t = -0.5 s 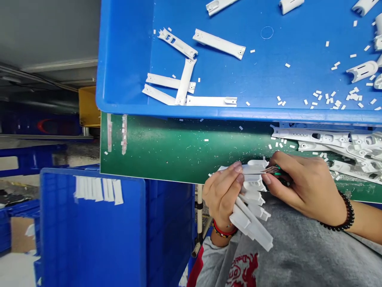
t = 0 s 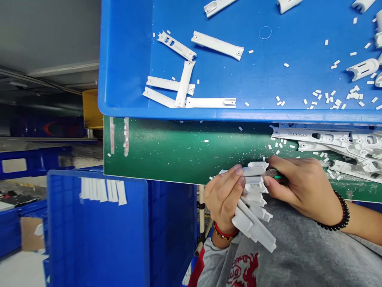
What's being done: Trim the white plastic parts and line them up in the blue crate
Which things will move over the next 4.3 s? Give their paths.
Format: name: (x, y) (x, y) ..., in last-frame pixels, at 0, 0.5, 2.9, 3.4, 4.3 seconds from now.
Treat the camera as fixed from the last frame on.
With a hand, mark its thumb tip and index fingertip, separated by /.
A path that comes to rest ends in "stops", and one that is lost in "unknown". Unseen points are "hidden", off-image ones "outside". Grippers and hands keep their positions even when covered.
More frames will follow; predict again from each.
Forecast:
green utility knife: (277, 176) (276, 162) (267, 161) (275, 194) (290, 172)
bunch of white plastic parts: (254, 207) hidden hidden (243, 211) (226, 171)
long white plastic part: (254, 169) (242, 141) stops
long white plastic part: hidden hidden hidden (250, 184) (220, 147)
right hand: (263, 175)/(268, 175) (266, 168)/(261, 147) (274, 174)/(260, 162) (258, 195)/(271, 202) (281, 173)/(280, 179)

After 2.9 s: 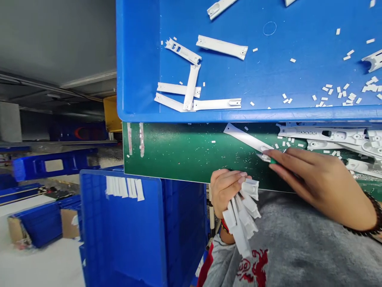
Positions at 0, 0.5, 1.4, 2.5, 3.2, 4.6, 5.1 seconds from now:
green utility knife: (273, 160) (282, 193) (298, 172) (280, 186) (283, 156) (285, 194) (287, 158)
bunch of white plastic parts: hidden (250, 209) (233, 170) (248, 209) (245, 211) (250, 210) (245, 206)
long white plastic part: hidden (257, 183) (224, 154) stops
long white plastic part: hidden hidden hidden (257, 178) (256, 181) (259, 180) (238, 163)
right hand: (281, 174)/(267, 162) (265, 194)/(278, 201) (288, 173)/(287, 178) (286, 190)/(267, 171) (287, 168)/(276, 156) (273, 192)/(284, 192) (289, 167)/(278, 152)

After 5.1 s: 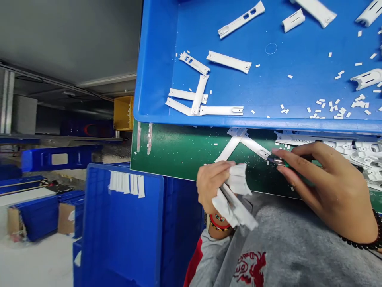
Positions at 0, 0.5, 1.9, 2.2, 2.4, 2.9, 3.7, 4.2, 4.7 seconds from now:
green utility knife: (281, 162) (278, 173) (268, 179) (266, 183) (266, 182) (286, 185) (283, 176) (281, 173) (272, 179)
bunch of white plastic parts: (241, 204) (236, 199) hidden (253, 204) (254, 204) (245, 188) (248, 187) (254, 194) (259, 200)
long white plastic part: (237, 167) (221, 154) stops
long white plastic part: hidden (239, 171) hidden (256, 176) (257, 177) (247, 166) (229, 162) stops
long white plastic part: hidden hidden hidden hidden hidden hidden (265, 174) (261, 172) (257, 171)
right hand: (282, 170)/(273, 156) (285, 182)/(266, 160) (270, 184)/(265, 185) (260, 184)/(266, 188) (260, 184)/(267, 190) (270, 187)/(279, 193) (267, 179)/(259, 172) (282, 178)/(269, 168) (277, 188)/(267, 185)

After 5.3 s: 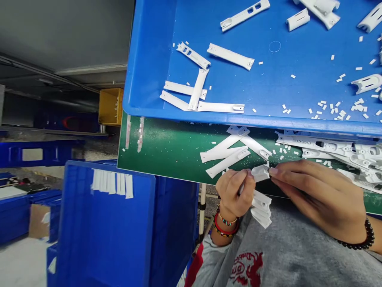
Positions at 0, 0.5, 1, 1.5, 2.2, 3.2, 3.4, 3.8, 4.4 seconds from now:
green utility knife: (276, 175) (288, 168) (281, 181) (283, 185) (288, 169) (298, 182) (295, 184) (287, 179) (296, 180)
bunch of white plastic parts: (261, 204) (258, 206) (262, 206) (262, 206) hidden (243, 207) (243, 208) (236, 206) (233, 205)
long white plastic part: (260, 173) (260, 176) (264, 175) (265, 178) (212, 149) stops
right hand: (283, 178)/(272, 177) (284, 173)/(273, 163) (273, 183)/(278, 191) (274, 189)/(284, 200) (277, 180)/(267, 161) (297, 187)/(286, 177) (297, 190)/(284, 183) (288, 183)/(281, 182) (295, 178)/(279, 176)

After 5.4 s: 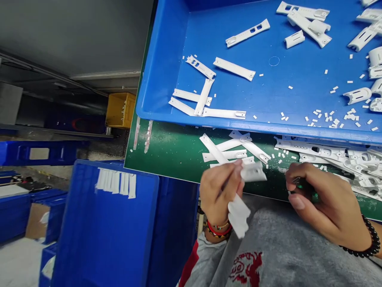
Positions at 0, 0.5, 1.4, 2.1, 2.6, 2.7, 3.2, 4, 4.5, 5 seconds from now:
green utility knife: (306, 188) (288, 172) (278, 186) (273, 177) (286, 178) (281, 183) (281, 186) (284, 175) (273, 184) (281, 172)
bunch of white plastic parts: (239, 214) (256, 192) (253, 191) (248, 185) (250, 189) (250, 189) (256, 190) (245, 172) (256, 181) (259, 188)
long white plastic part: (253, 172) (224, 139) stops
long white plastic part: hidden hidden (257, 176) (255, 177) (258, 179) (258, 179) (264, 179) (214, 138) stops
left hand: (242, 176)/(246, 162) (264, 183)/(260, 168) (257, 188)/(264, 162) (254, 190)/(261, 168) (257, 191)/(264, 166) (259, 192)/(265, 165) (262, 193)/(268, 163) (243, 165)/(247, 157) (253, 174)/(258, 174) (258, 182)/(261, 185)
right hand: (286, 191)/(286, 193) (284, 178)/(269, 166) (283, 193)/(270, 187) (284, 182)/(274, 176) (290, 179)/(275, 174) (282, 187)/(273, 186) (270, 189)/(281, 198) (281, 182)/(265, 172) (279, 189)/(262, 182) (283, 182)/(268, 167)

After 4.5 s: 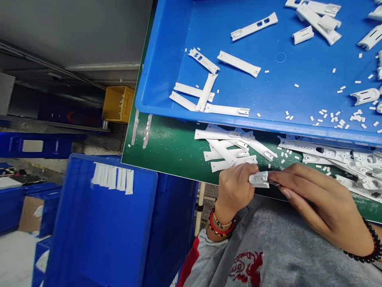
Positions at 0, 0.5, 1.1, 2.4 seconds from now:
green utility knife: (276, 183) (285, 171) (288, 193) (332, 182)
bunch of white plastic parts: (259, 180) (262, 188) (266, 184) (232, 148)
left hand: (257, 173)/(261, 173) (262, 182)/(264, 184) (265, 181)/(265, 181) (238, 160)/(228, 137)
right hand: (284, 189)/(266, 182) (288, 182)/(274, 167) (277, 193)/(284, 200) (265, 160)/(266, 143)

